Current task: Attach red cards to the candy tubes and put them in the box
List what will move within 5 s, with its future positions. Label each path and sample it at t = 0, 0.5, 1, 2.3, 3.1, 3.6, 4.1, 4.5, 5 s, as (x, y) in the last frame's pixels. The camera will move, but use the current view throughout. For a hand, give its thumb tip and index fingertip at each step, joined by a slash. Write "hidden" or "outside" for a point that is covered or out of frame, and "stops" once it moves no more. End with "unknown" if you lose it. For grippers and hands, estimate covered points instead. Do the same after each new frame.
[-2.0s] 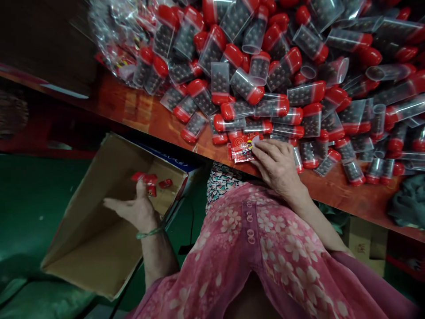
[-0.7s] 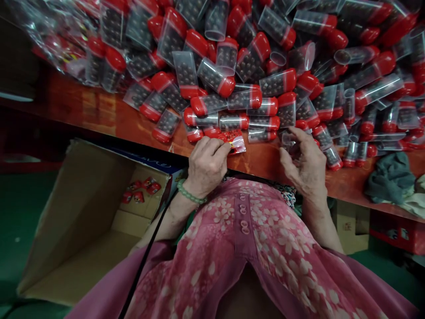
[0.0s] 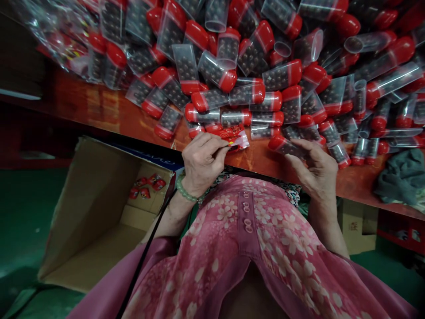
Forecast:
red-capped candy tube: (287, 146) (264, 159) (258, 172) (243, 155) (233, 147) (169, 170) hidden hidden hidden
red printed card sleeve: (232, 141) (234, 160) (242, 171) hidden (227, 144) (168, 170) hidden hidden hidden
left hand: (228, 144)/(229, 147) (238, 162)/(234, 161) (242, 171)/(240, 171) unknown
right hand: (285, 155)/(287, 143) (268, 165)/(265, 155) (265, 178)/(254, 173) (250, 166)/(248, 150) (239, 166)/(250, 152) (221, 183)/(227, 171) (246, 151)/(236, 148) (247, 148)/(237, 148) (246, 102)/(236, 97)

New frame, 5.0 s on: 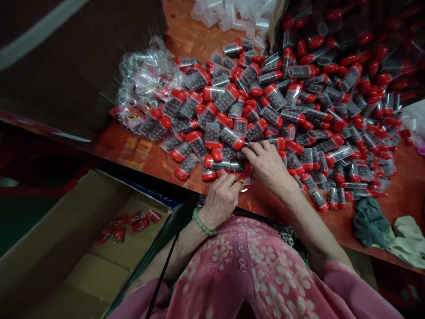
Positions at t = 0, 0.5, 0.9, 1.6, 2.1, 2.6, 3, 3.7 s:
red-capped candy tube: (252, 149) (276, 152) (311, 194) (299, 234) (313, 218) (291, 206) (284, 218) (266, 215)
red printed card sleeve: (242, 183) (244, 185) (241, 182) (241, 177) (259, 193) (258, 204) (257, 212) (250, 215)
left hand: (239, 184)/(240, 188) (238, 183)/(242, 174) (238, 180)/(241, 180) (244, 180)/(239, 180) (264, 199)/(265, 202) (269, 209)/(263, 209) (263, 215)/(258, 215) (260, 221)/(259, 221)
right hand: (250, 157)/(242, 153) (273, 156)/(266, 141) (315, 200)/(316, 186) (303, 238)/(301, 226) (318, 225)/(319, 211) (292, 212)/(297, 203) (283, 223)/(276, 218) (266, 219)/(262, 213)

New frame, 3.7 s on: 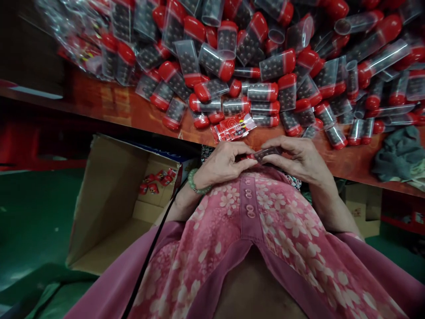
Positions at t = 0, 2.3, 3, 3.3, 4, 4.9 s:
red-capped candy tube: (264, 155) (220, 124) (214, 124) (213, 125) hidden hidden
red printed card sleeve: (248, 158) hidden (204, 119) (208, 124) hidden hidden
right hand: (263, 157)/(260, 152) (222, 144)/(234, 135) (215, 145)/(238, 132) (212, 146)/(240, 132) (248, 133)/(241, 126) (255, 102)/(249, 88)

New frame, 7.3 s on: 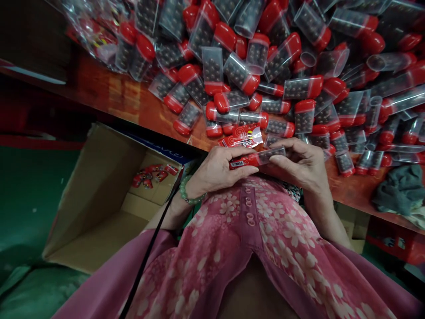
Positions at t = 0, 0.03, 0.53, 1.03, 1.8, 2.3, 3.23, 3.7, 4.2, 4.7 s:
red-capped candy tube: (266, 157) (265, 157) (269, 157) (254, 148) (246, 149) (188, 159) hidden hidden hidden hidden
red printed card sleeve: (243, 161) (242, 162) (242, 160) (225, 134) (231, 138) (183, 158) hidden hidden hidden hidden
red printed card sleeve: (243, 138) (243, 138) (243, 138) (243, 138) (243, 138) (243, 138) (243, 138) (255, 139) (246, 137) (246, 139)
left hand: (259, 170)/(257, 160) (259, 170)/(256, 159) (259, 171)/(254, 141) (243, 144)/(249, 149) (240, 148)/(252, 155) (184, 163)/(204, 156) (235, 155)/(248, 143) (251, 154)/(257, 132) (241, 142)/(245, 144) (240, 142)/(242, 145)
right hand: (266, 158)/(266, 151) (265, 159)/(265, 151) (272, 157)/(273, 150) (254, 155)/(255, 147) (246, 162)/(251, 150) (226, 182)/(231, 168) (258, 146)/(252, 146) (259, 149)/(252, 146) (296, 123)/(308, 111) (299, 127)/(305, 112)

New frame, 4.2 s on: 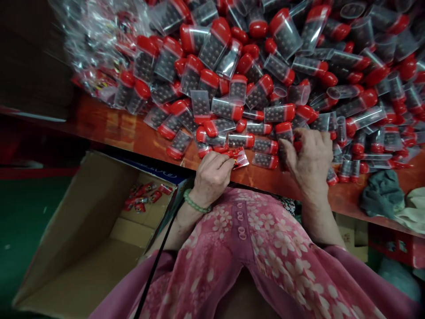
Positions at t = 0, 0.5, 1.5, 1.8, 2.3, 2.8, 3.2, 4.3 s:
red-capped candy tube: (286, 135) (286, 135) (252, 174) (251, 180) (254, 175) (243, 165) (236, 160) (234, 150)
red printed card sleeve: (235, 159) (235, 160) (237, 176) (235, 181) (226, 172) (216, 154) (211, 147) (225, 141)
left hand: (231, 162)/(235, 164) (231, 162)/(233, 165) (234, 179)/(234, 180) (243, 188)/(243, 179) (231, 196)/(234, 170) (231, 167)/(232, 163) (229, 156)/(233, 149) (228, 153)/(241, 152)
right hand: (279, 143)/(288, 132) (281, 146)/(285, 134) (256, 179)/(243, 174) (250, 185)/(240, 179) (252, 181)/(247, 167) (245, 176)/(238, 158) (239, 173)/(240, 153) (228, 163)/(238, 155)

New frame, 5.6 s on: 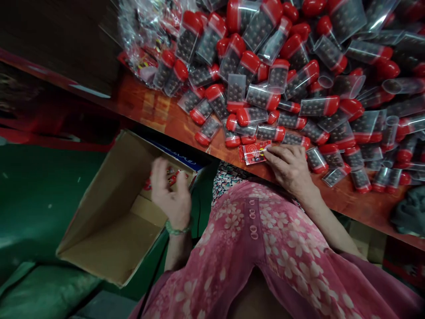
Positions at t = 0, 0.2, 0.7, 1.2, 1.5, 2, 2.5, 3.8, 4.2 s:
red-capped candy tube: (182, 193) (171, 201) stops
red-capped candy tube: (270, 133) (270, 133) (267, 130) (255, 122) (297, 117) (301, 151) (289, 166) (280, 174) (291, 162)
red printed card sleeve: (181, 192) (171, 201) stops
red printed card sleeve: (256, 152) (256, 151) (254, 151) (262, 155) (264, 156) (263, 153) (262, 164) (260, 173) (265, 153)
left hand: (186, 174)/(186, 160) (261, 179)/(266, 164) (263, 161)/(263, 162) (261, 159)/(260, 157) (259, 156)/(260, 152) (269, 158)/(265, 163) (272, 165)/(266, 165) (275, 178)/(274, 173) (273, 170)/(279, 150)
right hand: (268, 161)/(260, 156) (268, 162)/(261, 157) (263, 144)/(253, 135) (251, 124)/(248, 116) (291, 127)/(285, 116) (298, 158)/(293, 147) (289, 171)/(280, 160) (280, 178)/(266, 172) (290, 162)/(281, 152)

